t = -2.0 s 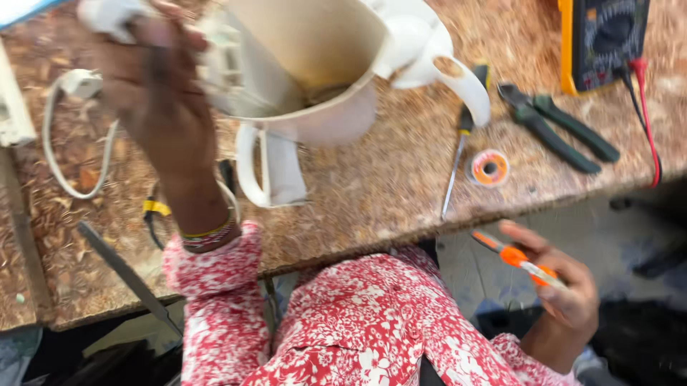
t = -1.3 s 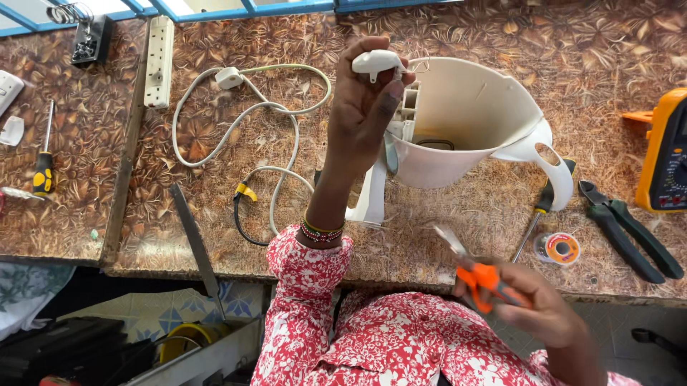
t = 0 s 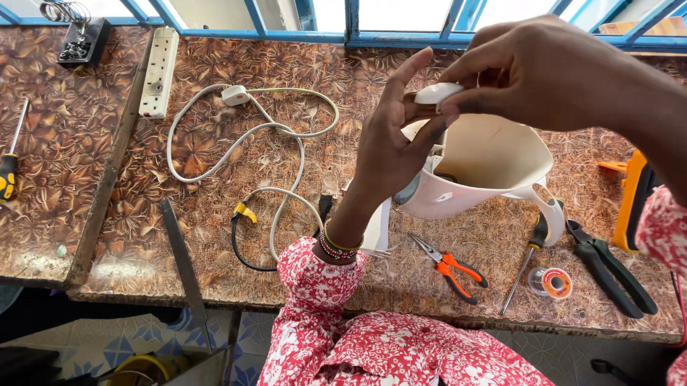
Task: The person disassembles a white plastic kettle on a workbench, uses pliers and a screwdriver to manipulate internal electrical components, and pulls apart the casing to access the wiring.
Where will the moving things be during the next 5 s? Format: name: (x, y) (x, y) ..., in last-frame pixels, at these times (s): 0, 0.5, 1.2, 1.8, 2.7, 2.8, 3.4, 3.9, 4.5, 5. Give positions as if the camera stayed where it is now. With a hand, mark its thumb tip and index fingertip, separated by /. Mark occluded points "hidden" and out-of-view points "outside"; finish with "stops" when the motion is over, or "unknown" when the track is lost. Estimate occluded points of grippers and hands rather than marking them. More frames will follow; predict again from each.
small white oval switch piece: (438, 94) (441, 73) (444, 74) (432, 78) (428, 64) (429, 64) (418, 67) (435, 71) (442, 62) (438, 71)
thin copper wire: hidden hidden hidden hidden hidden hidden (439, 100) (472, 136) (481, 124) (490, 123)
left hand: (456, 116)/(427, 52) (458, 111)/(444, 101) (458, 110)/(448, 103) (453, 104)/(433, 40) (432, 98)/(447, 91) (431, 101)/(446, 104) (428, 96)/(448, 74) (437, 100)/(451, 82) (450, 111)/(461, 93) (455, 114)/(461, 93)
right hand: (446, 105)/(440, 83) (453, 88)/(456, 81) (449, 93)/(464, 86) (439, 88)/(462, 91) (454, 75)/(435, 75) (452, 87)/(446, 86) (435, 109)/(448, 99) (438, 43)/(469, 42) (442, 75)/(457, 67) (438, 88)/(454, 82)

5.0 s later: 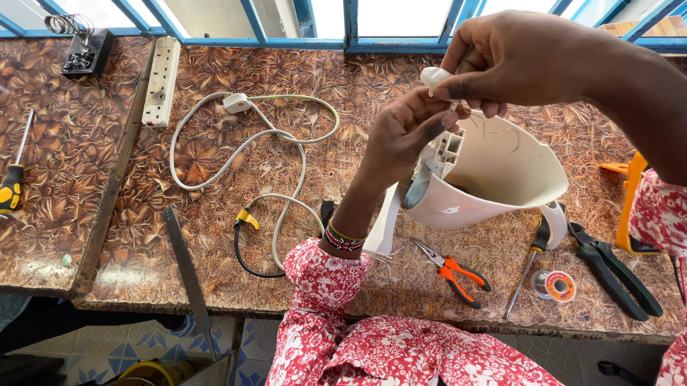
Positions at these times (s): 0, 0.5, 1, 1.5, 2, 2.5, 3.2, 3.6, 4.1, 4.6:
small white oval switch piece: (436, 78) (436, 92) (433, 96) (432, 100) (409, 106) (409, 105) (419, 112) (420, 113) (409, 119) hidden
thin copper wire: (488, 129) (481, 126) (451, 115) (463, 117) hidden hidden (440, 126) (441, 128) (437, 123) (433, 117)
left hand: (453, 120)/(459, 100) (448, 118)/(446, 73) (440, 117)/(438, 68) (438, 112)/(440, 90) (419, 103)/(427, 94) (415, 103)/(423, 98) (415, 107)/(435, 104) (422, 114)/(436, 108) (425, 120)/(421, 120) (430, 107)/(420, 127)
right hand: (435, 96)/(452, 89) (448, 99)/(459, 92) (457, 110)/(458, 101) (435, 124)/(446, 120) (426, 133)/(425, 115) (424, 135)/(430, 119) (425, 136)/(432, 125) (426, 137)/(433, 133) (436, 134)/(439, 124) (443, 124)/(439, 118)

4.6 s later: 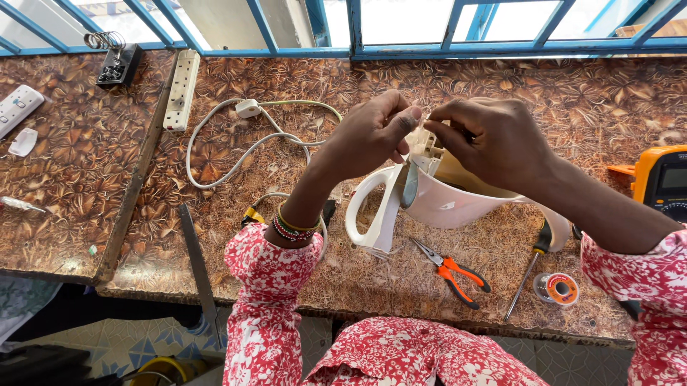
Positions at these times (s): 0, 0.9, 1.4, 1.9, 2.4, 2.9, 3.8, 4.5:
left hand: (419, 108)/(412, 127) (416, 119)/(413, 125) (421, 119)/(410, 127) (415, 104)/(414, 137) (409, 109)/(411, 141) (411, 110)/(415, 139) stops
right hand: (435, 124)/(431, 119) (444, 125)/(438, 119) (444, 125)/(444, 121) (444, 121)/(445, 119) (440, 125)/(440, 125) (433, 144)/(425, 121) (425, 138)/(420, 122) (454, 125)/(444, 116)

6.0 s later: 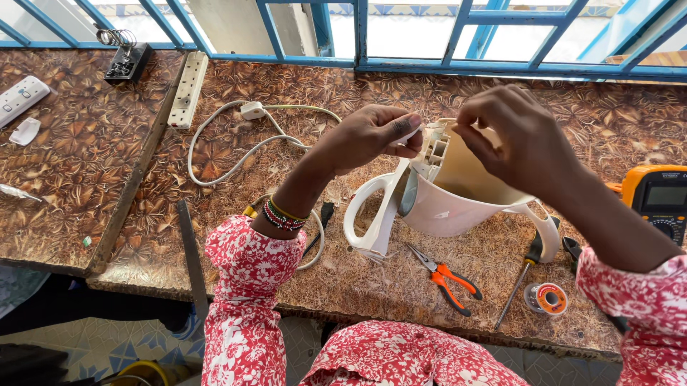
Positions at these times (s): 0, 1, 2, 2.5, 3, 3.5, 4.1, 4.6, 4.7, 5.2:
small white oval switch piece: (406, 136) (403, 140) (407, 142) (409, 144) (410, 143) (410, 142) (410, 141) (412, 140) (413, 142) (420, 137)
thin copper wire: (440, 127) (426, 132) (435, 130) (430, 136) (432, 140) (432, 156) (432, 176) (429, 174) (430, 174) (431, 137)
left hand: (418, 123)/(419, 149) (419, 126)/(416, 153) (421, 126)/(422, 149) (423, 128)/(422, 150) (422, 126)/(423, 148) (426, 135)/(424, 160) (424, 150)/(424, 151) stops
right hand: (456, 135)/(460, 128) (435, 124)/(429, 123) (448, 124)/(461, 121) (432, 132)/(435, 129) (441, 144)/(441, 138) (429, 163)/(432, 172) (443, 131)/(433, 118) (433, 136)/(427, 129) (432, 132)/(428, 127) (423, 122)/(428, 123)

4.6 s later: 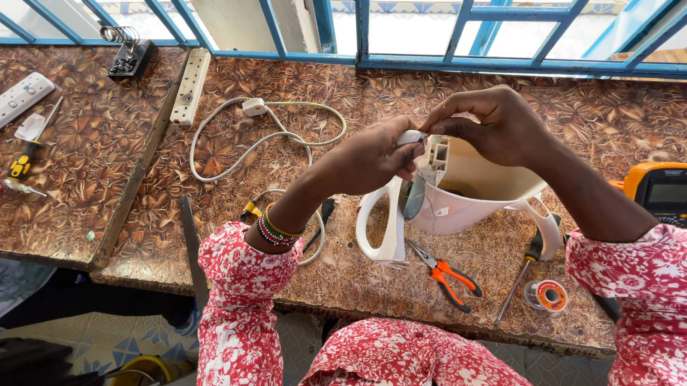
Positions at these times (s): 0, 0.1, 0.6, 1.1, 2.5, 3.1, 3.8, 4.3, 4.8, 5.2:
small white oval switch piece: (411, 137) (412, 139) (418, 135) (408, 138) (411, 129) (414, 130) (418, 122) (416, 121) (419, 113) (425, 108)
thin copper wire: (427, 172) (428, 171) (430, 135) (431, 140) (429, 135) (432, 130) hidden hidden hidden hidden
left hand: (418, 147)/(423, 147) (418, 147)/(419, 152) (420, 144)/(420, 137) (414, 152)/(411, 130) (407, 139)/(404, 109) (412, 134)/(406, 118) (410, 124)/(417, 111) (413, 129)/(417, 116) (421, 123)/(424, 117) (422, 121)/(425, 116)
right hand: (432, 133)/(425, 127) (431, 129)/(427, 124) (421, 119)/(426, 120) (429, 153)/(433, 123) (436, 142)/(430, 120) (434, 141)/(428, 126) (438, 141)/(431, 120) (437, 136)/(430, 117) (438, 126)/(431, 113) (427, 117)/(425, 99)

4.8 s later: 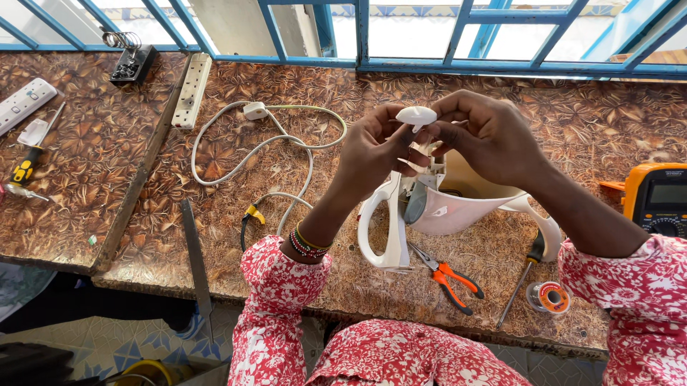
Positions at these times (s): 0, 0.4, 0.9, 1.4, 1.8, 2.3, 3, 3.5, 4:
white plastic kettle: (468, 193) (468, 193) (468, 193) (468, 193) (452, 180) (477, 155) (483, 153) stops
small white oval switch piece: (416, 116) (422, 111) (424, 104) (421, 104) (420, 114) (470, 139) (500, 163) (520, 145) (518, 145)
left hand: (418, 125)/(421, 119) (419, 124)/(422, 119) (414, 129)/(413, 125) (419, 133)/(418, 128) (414, 135)/(410, 127) (465, 164)/(455, 155) (472, 166)/(466, 146) (492, 164)/(504, 145) (494, 159)/(505, 143)
right hand: (435, 128)/(428, 116) (424, 120)/(422, 102) (427, 116)/(427, 98) (431, 107)/(420, 97) (438, 188)/(462, 150) (496, 182)/(483, 169) (467, 188)/(486, 176) (513, 169)/(508, 161) (511, 163)/(519, 154)

